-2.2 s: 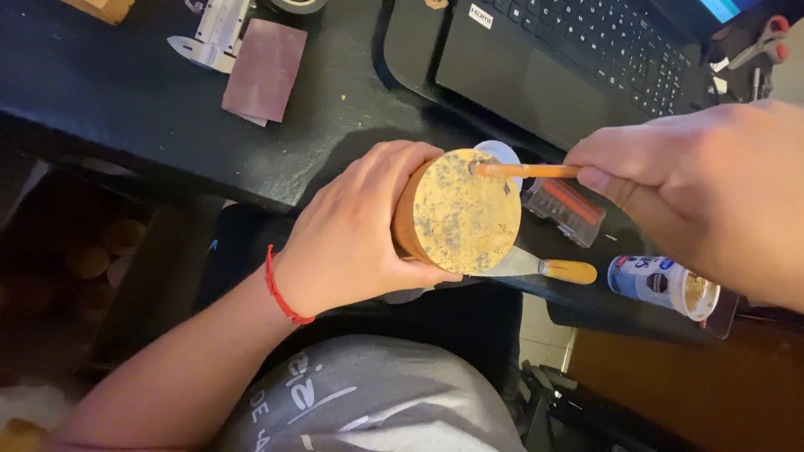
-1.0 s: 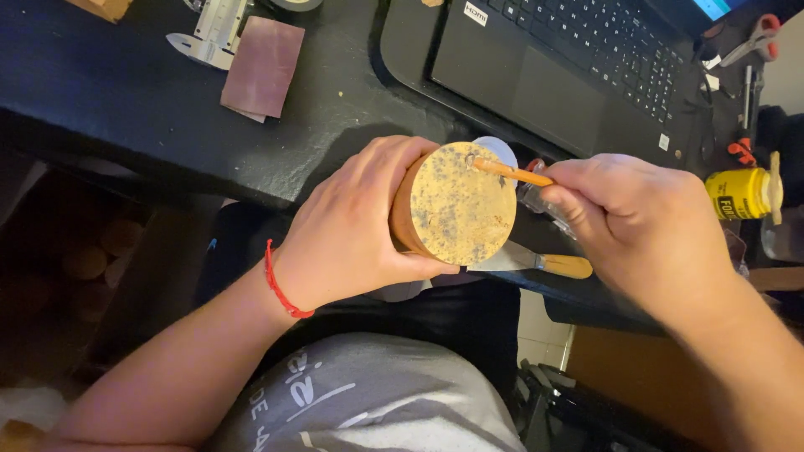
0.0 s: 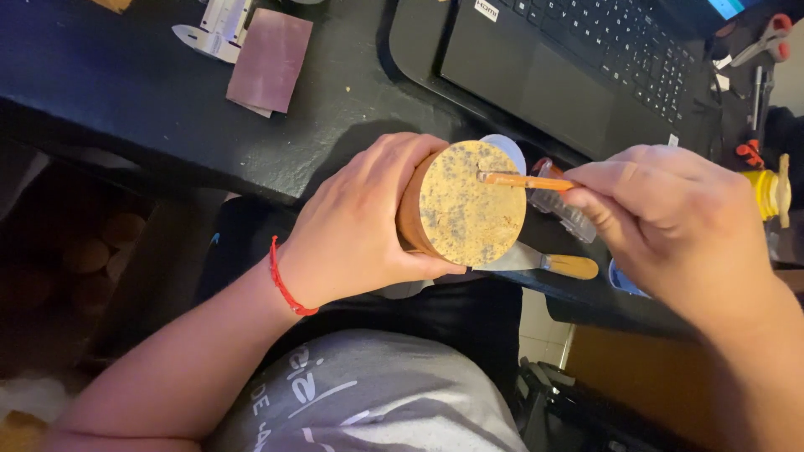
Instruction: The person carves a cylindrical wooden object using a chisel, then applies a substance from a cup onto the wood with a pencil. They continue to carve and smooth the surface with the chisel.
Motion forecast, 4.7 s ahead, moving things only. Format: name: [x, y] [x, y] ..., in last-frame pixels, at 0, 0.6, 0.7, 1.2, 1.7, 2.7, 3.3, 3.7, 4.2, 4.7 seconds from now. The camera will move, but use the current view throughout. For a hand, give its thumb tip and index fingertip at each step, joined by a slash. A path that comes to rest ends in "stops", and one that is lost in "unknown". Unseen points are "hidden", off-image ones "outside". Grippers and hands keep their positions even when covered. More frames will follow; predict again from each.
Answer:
orange pencil: [534, 182] [538, 173] [545, 168] [568, 148] [528, 176] [520, 187] [518, 170] [524, 172] [533, 177] [530, 174]
right hand: [570, 197]/[574, 182] [574, 181]/[590, 191] [583, 165]/[621, 193] [634, 168]/[627, 122] [565, 191]/[563, 180] [545, 207]/[553, 204] [549, 185]/[544, 180] [540, 179]/[557, 179] [552, 185]/[568, 183] [544, 186]/[537, 167]

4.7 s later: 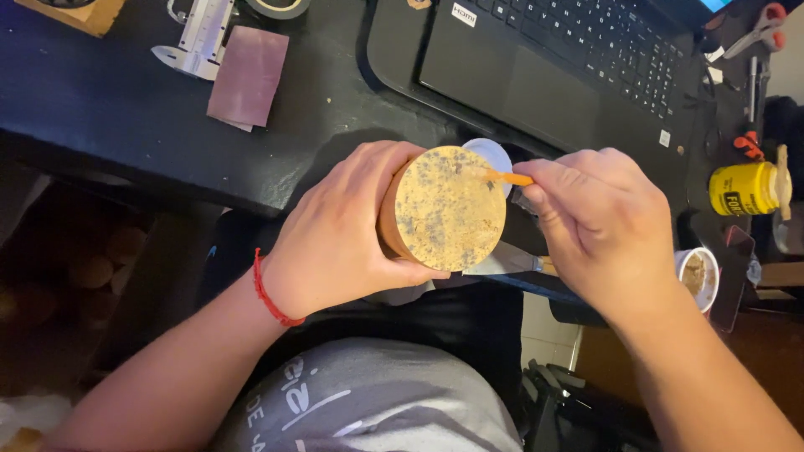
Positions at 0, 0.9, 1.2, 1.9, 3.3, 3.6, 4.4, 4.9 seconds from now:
wooden cylinder with mottled end: [446, 208] [445, 210] [444, 209] [444, 210] [419, 238] [424, 284] [311, 418] outside
orange pencil: [513, 178] [500, 199] [515, 223] [521, 230] hidden hidden [755, 408] [755, 408]
putty knife with yellow handle: [520, 262] [520, 262] [520, 262] [520, 262] [520, 262] [520, 262] [503, 254] outside
left hand: [448, 281]/[424, 160] [447, 281]/[422, 160] [445, 279]/[421, 159] [446, 274]/[424, 163] [434, 301]/[412, 184] [433, 336]/[410, 237] outside/[293, 375] outside
right hand: [526, 190]/[520, 170] [522, 210]/[527, 196] [531, 243]/[526, 213] [543, 245]/[539, 229] [663, 297]/[665, 281] [668, 282]/[671, 264] [530, 278]/[536, 264] outside/[455, 427]

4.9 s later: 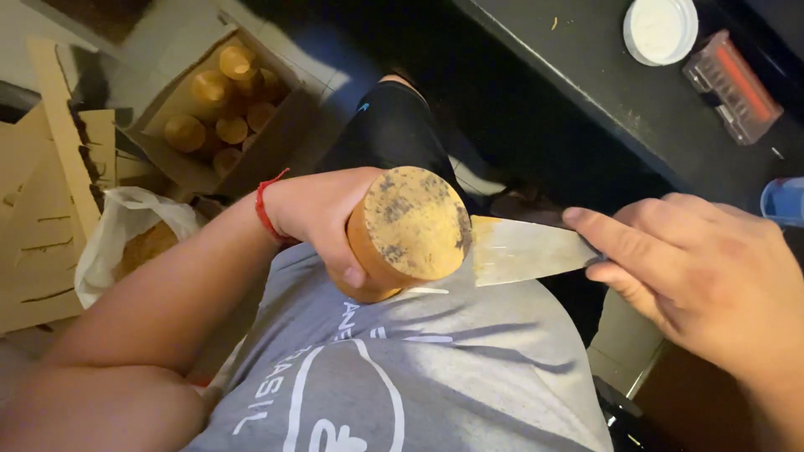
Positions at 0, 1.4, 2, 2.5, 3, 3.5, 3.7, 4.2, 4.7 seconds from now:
wooden cylinder with mottled end: [410, 227] [442, 272] [461, 271] [357, 265] [269, 260] [527, 238] [521, 228] [533, 218] [551, 219]
putty knife with yellow handle: [543, 250] [509, 319] [514, 324] [442, 316] [356, 308] [571, 296] [568, 305] [569, 291] [559, 271]
left hand: [357, 287]/[440, 236] [404, 326]/[466, 244] [435, 328]/[473, 235] unknown
right hand: [596, 272]/[574, 214] [553, 346]/[547, 292] [554, 360]/[559, 309] [278, 353]/[251, 334] [428, 344]/[414, 313] [621, 360]/[636, 319] [616, 365]/[629, 323] [606, 365]/[625, 312] [600, 353]/[604, 304]

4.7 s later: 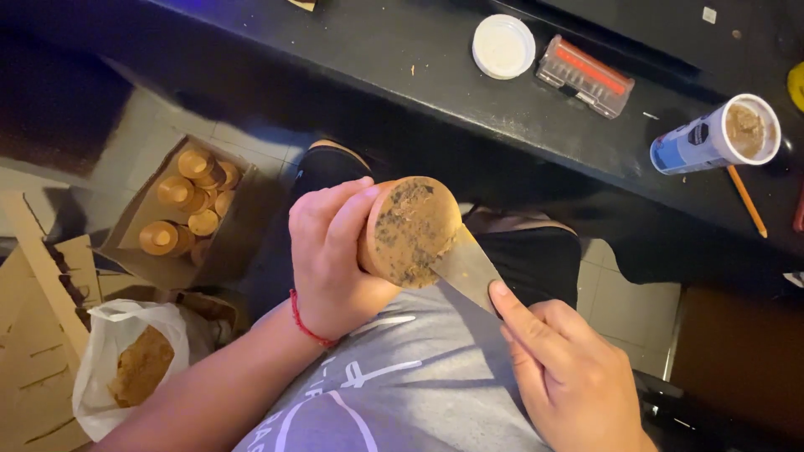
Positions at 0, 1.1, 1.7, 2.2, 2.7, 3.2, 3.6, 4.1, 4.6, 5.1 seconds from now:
wooden cylinder with mottled end: [412, 232] [447, 337] [443, 320] [430, 324] [447, 324] [460, 328] [464, 330] [472, 342] [475, 341] [480, 338]
putty knife with yellow handle: [472, 272] [520, 323] [541, 339] [562, 354] [537, 339] [533, 334] [528, 326] [522, 323] [519, 314] [512, 328]
left hand: [417, 238]/[378, 192] [421, 377]/[468, 286] [410, 389]/[458, 263] [403, 372]/[462, 276] [427, 380]/[474, 288] [430, 378]/[493, 305] [425, 372]/[498, 312] [423, 380]/[492, 334] [420, 366]/[500, 338] [428, 367]/[500, 335]
right hand: [515, 337]/[498, 291] [588, 351]/[533, 318] [609, 383]/[569, 342] [635, 388]/[592, 356] [602, 386]/[561, 339] [608, 374]/[554, 328] [595, 356]/[548, 318] [591, 331]/[539, 314] [573, 321]/[533, 307] [574, 322]/[522, 321]

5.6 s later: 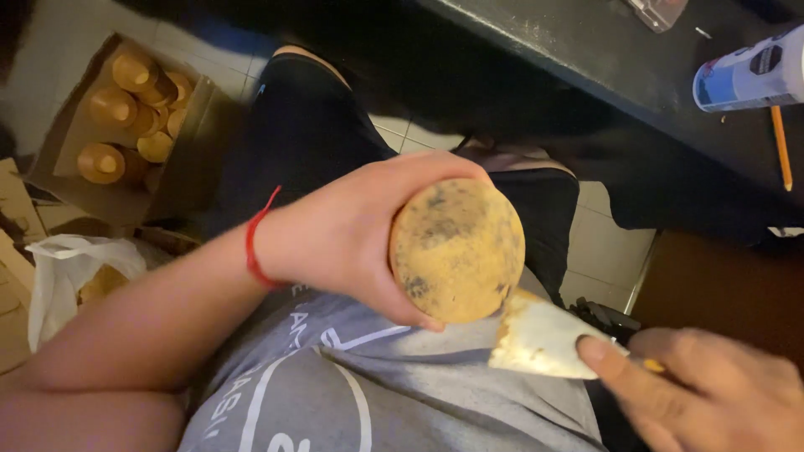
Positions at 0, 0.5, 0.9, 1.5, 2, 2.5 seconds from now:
wooden cylinder with mottled end: [456, 251] [479, 204] [488, 200] [477, 173] [466, 194] [465, 195]
putty knife with yellow handle: [559, 342] [541, 307] [524, 299] [476, 233] [618, 184] [635, 204]
left hand: [441, 327]/[490, 198] [510, 263]/[480, 135] [510, 237]/[480, 124] [493, 205]/[455, 104] [494, 227]/[457, 118] [492, 244]/[459, 120]
right hand: [624, 367]/[593, 338] [614, 346]/[575, 320] [589, 341]/[555, 309] [520, 292]/[510, 251] [626, 263]/[642, 218] [627, 270]/[665, 224]

